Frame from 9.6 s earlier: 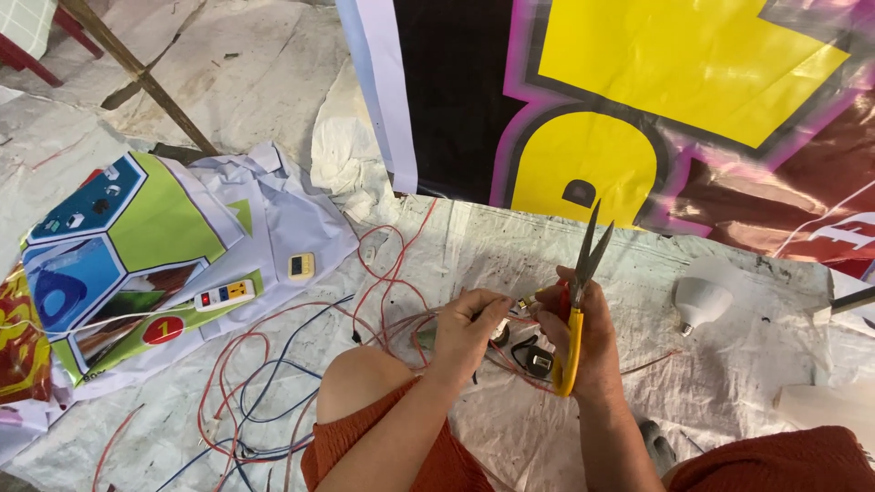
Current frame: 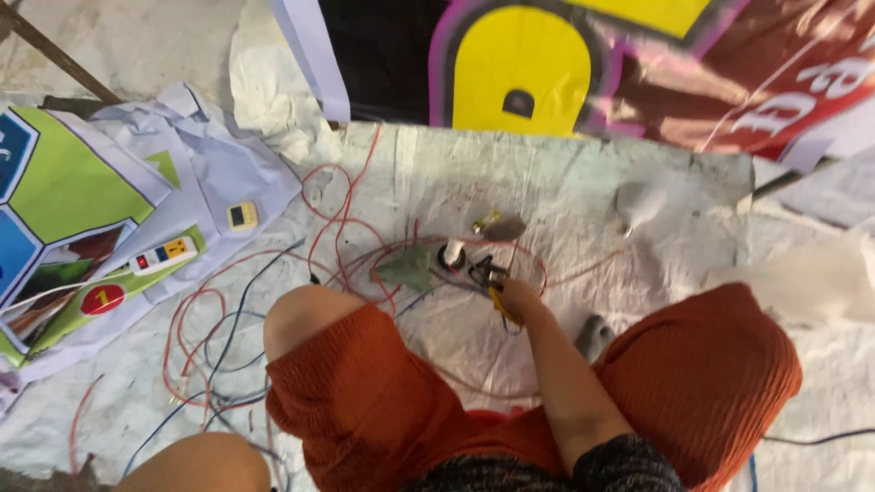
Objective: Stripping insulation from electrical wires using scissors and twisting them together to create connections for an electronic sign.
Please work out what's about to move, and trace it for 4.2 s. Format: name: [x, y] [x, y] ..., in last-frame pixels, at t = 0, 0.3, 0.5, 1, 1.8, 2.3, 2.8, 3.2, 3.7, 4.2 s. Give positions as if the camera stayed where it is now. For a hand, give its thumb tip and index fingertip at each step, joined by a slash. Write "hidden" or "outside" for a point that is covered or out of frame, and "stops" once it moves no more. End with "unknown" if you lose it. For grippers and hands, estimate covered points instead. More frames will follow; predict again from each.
scissors with yellow and red handles: [498, 295] [500, 280] [508, 238] [535, 227] [508, 229] [504, 231] [492, 248] [470, 258] [504, 261] [492, 271]
short blue wire piece: [421, 295] [421, 295] [495, 271] [496, 250] [459, 237] [461, 237] [460, 231] [440, 244] [448, 237] [447, 240]
right hand: [493, 289]/[499, 289] [497, 286]/[502, 282] [504, 260]/[500, 242] [512, 247]/[516, 213] [476, 254]/[489, 217] [476, 252]/[494, 218] [466, 254]/[498, 216] [463, 259]/[492, 210] [477, 291]/[503, 226] [478, 297]/[489, 245]

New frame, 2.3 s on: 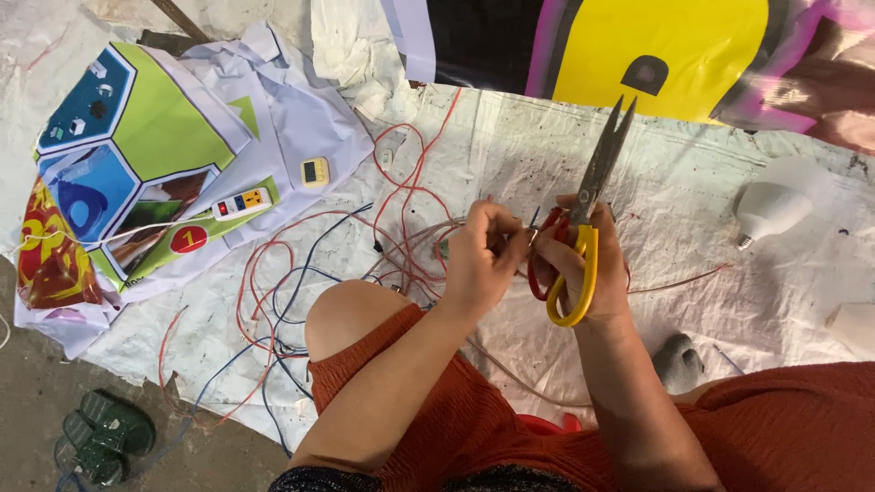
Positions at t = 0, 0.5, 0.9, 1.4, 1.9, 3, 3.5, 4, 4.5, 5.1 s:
scissors with yellow and red handles: [580, 219] [563, 239] [535, 250] [577, 256] [560, 265] [542, 267] [555, 266] [556, 269] [594, 259] [610, 254]
short blue wire piece: [529, 232] [527, 225] [502, 239] [512, 233] [511, 235] [521, 239] [515, 237] [514, 239] [532, 228] [557, 261]
left hand: [524, 230]/[513, 228] [532, 240]/[531, 229] [524, 230]/[526, 228] [526, 230]/[531, 232] [526, 233]/[529, 239] [512, 235]/[515, 243] [518, 237]/[525, 240] [519, 236]/[524, 240] [513, 236]/[528, 235] [551, 266]/[564, 262]
right hand: [543, 243]/[567, 201] [529, 244]/[574, 200] [526, 249]/[567, 194] [540, 288]/[581, 215] [540, 293]/[559, 233] [531, 299]/[540, 264] [524, 304]/[560, 227] [527, 301]/[552, 235] [558, 284]/[579, 223] [561, 270]/[587, 227]

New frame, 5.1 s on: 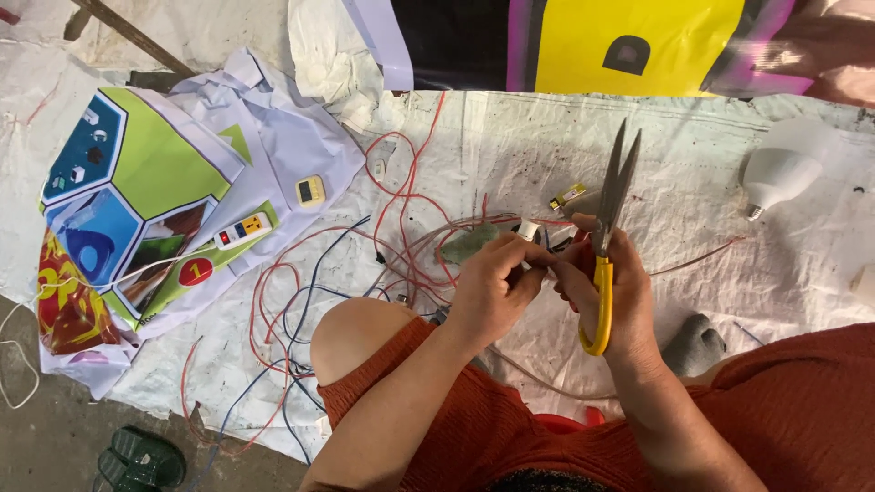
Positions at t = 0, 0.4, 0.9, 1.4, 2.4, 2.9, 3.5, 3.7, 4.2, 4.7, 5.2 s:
scissors with yellow and red handles: [602, 246] [626, 241] [656, 222] [549, 251] [550, 250] [551, 245] [549, 251] [551, 251] [556, 250] [595, 218] [554, 246]
short blue wire piece: [541, 260] [544, 275] [499, 286] [488, 268] [487, 269] [491, 272] [493, 266] [495, 265] [498, 264] [507, 229] [486, 264]
left hand: [542, 264]/[554, 259] [533, 273]/[557, 260] [516, 247]/[527, 241] [486, 221]/[499, 206] [490, 225]/[494, 209] [493, 220]/[507, 210] [494, 222]/[501, 214] [499, 225]/[502, 220] [504, 228]/[504, 229] [523, 246]/[523, 246] [504, 232]/[508, 230]
right hand: [553, 267]/[576, 220] [578, 263]/[599, 215] [605, 243]/[635, 194] [529, 288]/[556, 218] [538, 281]/[560, 212] [548, 284]/[565, 209] [541, 286]/[558, 212] [541, 281]/[564, 211] [547, 276]/[569, 208] [575, 257]/[604, 194] [551, 267]/[568, 204]

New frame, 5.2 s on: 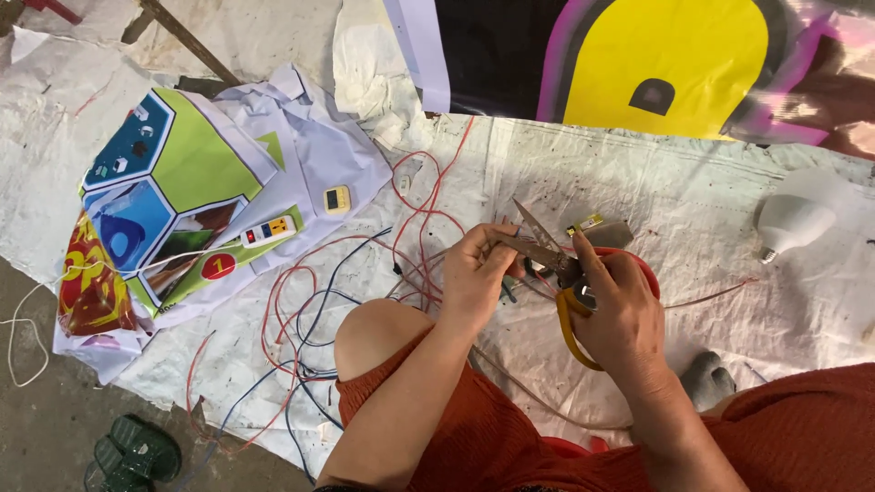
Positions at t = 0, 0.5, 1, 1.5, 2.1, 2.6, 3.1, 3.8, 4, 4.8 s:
scissors with yellow and red handles: [570, 269] [571, 268] [569, 272] [568, 272] [594, 272] [563, 280] [564, 277] [563, 275] [564, 274] [634, 254]
short blue wire piece: [506, 280] [510, 288] [510, 289] [511, 290] [508, 289] [497, 277] [502, 285] [508, 284] [509, 283] [561, 283]
left hand: [526, 251]/[529, 250] [522, 249]/[529, 251] [517, 249]/[523, 249] [515, 250]/[521, 255] [515, 248]/[524, 245] [496, 234]/[505, 224] [501, 239]/[512, 234] [513, 243]/[518, 244] [518, 247]/[524, 246] [561, 282]/[568, 277]
right hand: [565, 289]/[586, 231] [567, 290]/[580, 233] [567, 288]/[578, 237] [563, 287]/[575, 240] [557, 287]/[598, 226] [522, 320]/[569, 247] [529, 308]/[572, 242] [536, 303]/[570, 242] [539, 298]/[577, 241] [589, 289]/[601, 233]

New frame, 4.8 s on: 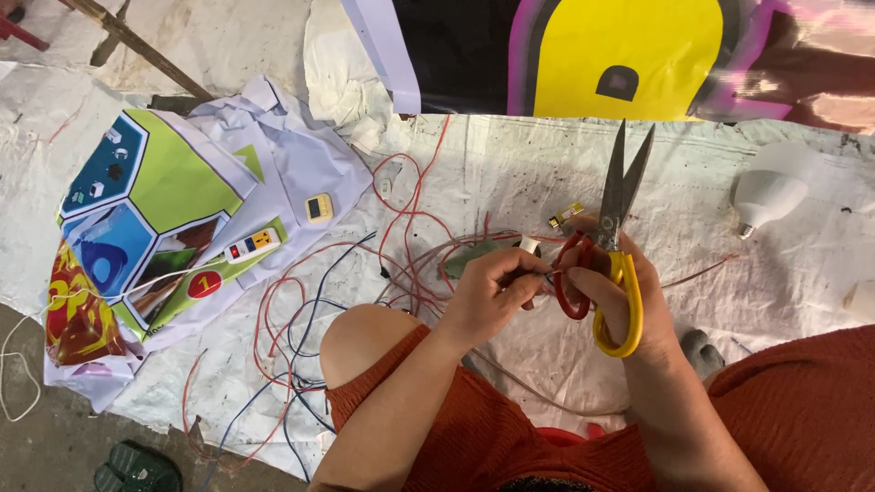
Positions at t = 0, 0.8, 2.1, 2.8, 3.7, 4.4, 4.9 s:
scissors with yellow and red handles: [608, 242] [609, 255] [558, 275] [583, 265] [597, 260] [603, 249] [639, 228]
short blue wire piece: [540, 276] [544, 271] [483, 265] [502, 253] [533, 274] [513, 300] [491, 301]
left hand: [540, 275]/[547, 270] [537, 259]/[534, 258] [507, 255]/[511, 247] [504, 247]/[510, 245] [526, 254]/[536, 268] [540, 276]/[544, 282] [508, 250]/[514, 257]
right hand: [567, 280]/[576, 223] [562, 280]/[585, 229] [539, 328]/[551, 237] [553, 294]/[575, 236] [544, 279]/[586, 216] [566, 279]/[579, 221] [600, 251]/[623, 199]

